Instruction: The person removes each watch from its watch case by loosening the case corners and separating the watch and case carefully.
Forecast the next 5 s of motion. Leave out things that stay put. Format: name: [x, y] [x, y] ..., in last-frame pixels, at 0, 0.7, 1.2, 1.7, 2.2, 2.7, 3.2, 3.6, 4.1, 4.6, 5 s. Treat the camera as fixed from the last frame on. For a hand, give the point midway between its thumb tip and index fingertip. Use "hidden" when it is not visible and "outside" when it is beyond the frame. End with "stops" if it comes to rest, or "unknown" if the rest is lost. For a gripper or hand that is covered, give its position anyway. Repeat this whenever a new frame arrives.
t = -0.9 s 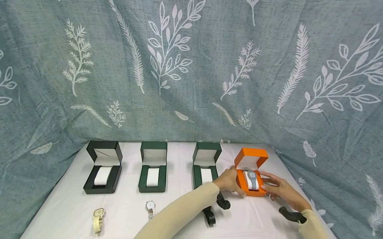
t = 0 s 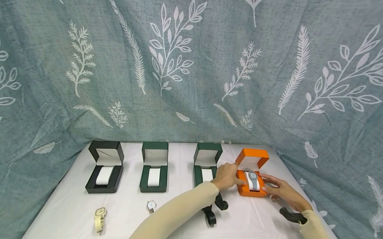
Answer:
left hand: [245, 175] [250, 178] [251, 180] [250, 184] [249, 184] [250, 181] [250, 182] [251, 182] [252, 183] [252, 180] [253, 177]

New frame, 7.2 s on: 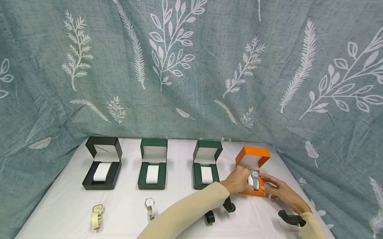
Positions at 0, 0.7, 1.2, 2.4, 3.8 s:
right hand: [262, 177] [262, 178] [263, 173] [256, 172] [255, 174]

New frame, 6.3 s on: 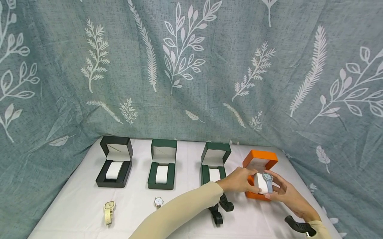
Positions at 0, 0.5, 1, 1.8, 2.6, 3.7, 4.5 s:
blue-gray wristwatch: [269, 180] [272, 181] [273, 183] [274, 195] [274, 207] [267, 209] [266, 210]
white watch cushion: [263, 183] [262, 184] [259, 180] [258, 179] stops
left hand: [262, 182] [261, 180] [259, 175] [257, 174] stops
right hand: [266, 179] [269, 180] [271, 182] [274, 192] [275, 203] [272, 203] [271, 207]

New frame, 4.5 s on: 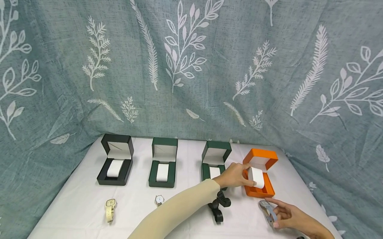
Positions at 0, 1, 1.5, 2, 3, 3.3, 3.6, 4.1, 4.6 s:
blue-gray wristwatch: [266, 208] [256, 210] [253, 211] [257, 217] [257, 219] stops
right hand: [271, 205] [260, 202] [257, 209] [263, 211] [263, 199] [261, 201] [259, 201] [268, 196] [275, 188]

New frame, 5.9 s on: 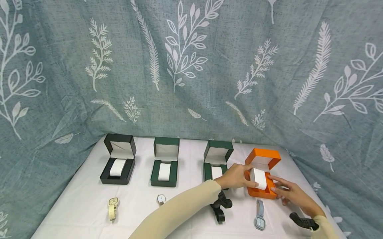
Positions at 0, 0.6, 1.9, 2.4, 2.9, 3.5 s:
left hand: [258, 173] [260, 174] [263, 179] stops

